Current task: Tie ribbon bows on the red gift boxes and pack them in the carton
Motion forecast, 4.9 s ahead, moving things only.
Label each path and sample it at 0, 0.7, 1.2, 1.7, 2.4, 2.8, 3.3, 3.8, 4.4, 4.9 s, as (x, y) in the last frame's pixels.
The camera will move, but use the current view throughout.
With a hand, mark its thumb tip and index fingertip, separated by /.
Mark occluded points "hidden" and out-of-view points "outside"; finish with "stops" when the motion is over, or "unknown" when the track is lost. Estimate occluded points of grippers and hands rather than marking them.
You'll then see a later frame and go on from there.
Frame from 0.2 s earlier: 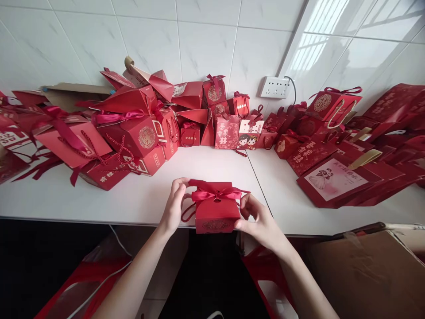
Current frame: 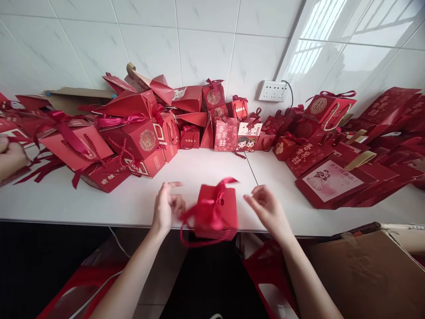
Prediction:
left hand: (169, 180)/(181, 185) (196, 185)/(194, 185) (206, 220)/(206, 221) (205, 241)/(203, 242) (215, 190)/(216, 196) (216, 199)/(216, 202) (218, 199)/(216, 202) (218, 199)/(215, 201) (212, 185)/(209, 183) (202, 189)/(188, 203)
right hand: (243, 195)/(252, 198) (255, 216)/(242, 195) (220, 229)/(234, 181) (224, 235)/(233, 181) (202, 229)/(189, 219) (207, 235)/(202, 238) (247, 238)/(239, 233) (231, 228)/(243, 247) (249, 189)/(250, 213) (234, 188)/(241, 206)

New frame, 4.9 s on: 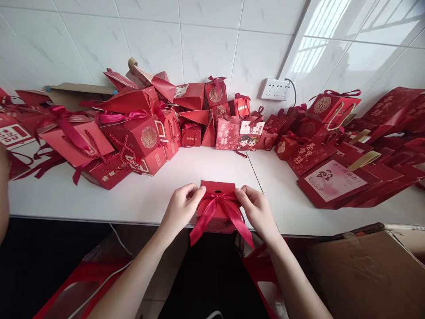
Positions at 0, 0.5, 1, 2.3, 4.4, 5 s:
red gift box with ribbon and gold emblem: (138, 136) (138, 136) (138, 136) (138, 136) (138, 136) (129, 132)
large brown cardboard carton: (369, 275) (369, 275) (369, 275) hidden (413, 252) hidden
left hand: (204, 187)/(190, 201) (195, 184)/(190, 201) (206, 195)/(203, 198) outside (240, 168)/(241, 143) (138, 133)/(94, 111)
right hand: (237, 187)/(243, 205) (253, 188)/(244, 202) (224, 225)/(243, 175) unknown

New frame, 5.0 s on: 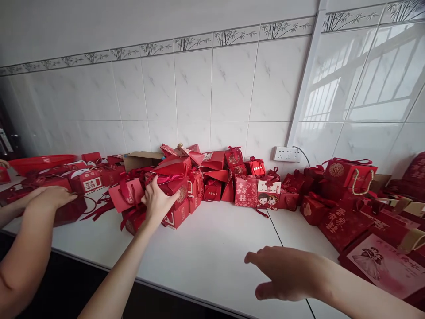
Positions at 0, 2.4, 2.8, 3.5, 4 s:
red gift box with ribbon and gold emblem: (171, 189) (250, 259) stops
left hand: (178, 191)/(156, 176) (132, 199)/(119, 191) (125, 202)/(120, 194) (121, 235)/(127, 214) (123, 217)/(118, 207)
right hand: (260, 294)/(246, 262) (261, 261)/(261, 239) stops

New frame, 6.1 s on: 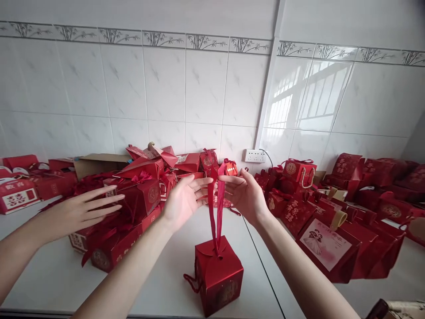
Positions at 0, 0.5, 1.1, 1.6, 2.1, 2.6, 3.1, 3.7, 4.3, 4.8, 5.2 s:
red gift box with ribbon and gold emblem: (219, 275) (219, 273) (215, 278) (207, 275) (203, 280) (210, 286) (211, 284) (213, 286) (218, 289) (217, 293) (217, 293)
left hand: (196, 174)/(211, 181) (192, 233)/(181, 251) (198, 250)/(195, 263) (211, 232)/(206, 238) (189, 246)/(183, 259) (190, 256)/(182, 273) (192, 267)/(180, 285) (193, 272)/(178, 288) (199, 267)/(189, 285) (200, 267)/(200, 271) (215, 256)/(219, 268)
right hand: (238, 168)/(220, 179) (267, 209)/(271, 230) (239, 264)/(246, 286) (213, 310)/outside (240, 270)/(256, 298) (248, 256)/(262, 280) (248, 266)/(263, 294) (236, 272)/(246, 285) (220, 267)/(217, 273) (217, 261)/(209, 263) (216, 265)/(218, 252)

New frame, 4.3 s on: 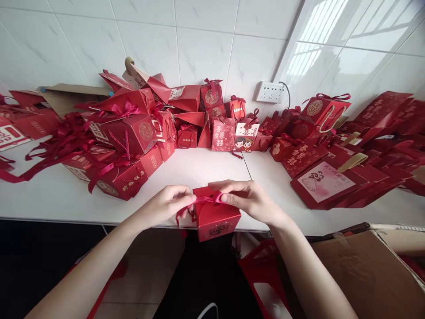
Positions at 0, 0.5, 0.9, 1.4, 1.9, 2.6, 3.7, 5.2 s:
left hand: (198, 197)/(189, 209) (198, 197)/(199, 199) (214, 188)/(218, 198) (208, 188)/(208, 191) (214, 193)/(217, 195) (213, 189)/(215, 203) (204, 196)/(205, 202) (207, 196)/(193, 211)
right hand: (220, 197)/(216, 201) (216, 192)/(208, 194) (215, 195)/(218, 185) (216, 192)/(223, 184) (218, 191)/(222, 189) (220, 193)/(223, 196) (233, 196)/(228, 202) (224, 193)/(230, 205)

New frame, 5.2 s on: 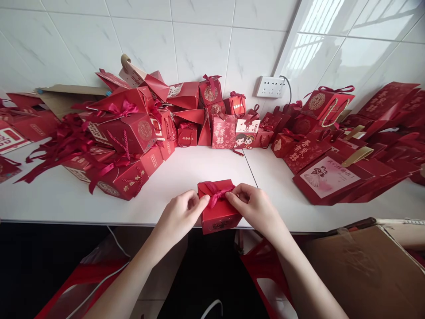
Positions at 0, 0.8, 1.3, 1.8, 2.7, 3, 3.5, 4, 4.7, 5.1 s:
left hand: (208, 195)/(195, 210) (212, 203)/(201, 209) (206, 201)/(190, 199) (205, 194)/(195, 210) (202, 185)/(199, 190) (209, 180)/(208, 179) (212, 171)/(211, 164) (221, 189)/(226, 191) (222, 189)/(222, 187) (221, 189)/(222, 186)
right hand: (226, 192)/(233, 203) (227, 194)/(233, 204) (233, 193)/(236, 202) (226, 192)/(235, 202) (239, 184)/(239, 195) (228, 178)/(232, 186) (217, 175)/(222, 181) (233, 184)/(238, 193) (230, 193)/(237, 202) (230, 190)/(238, 200)

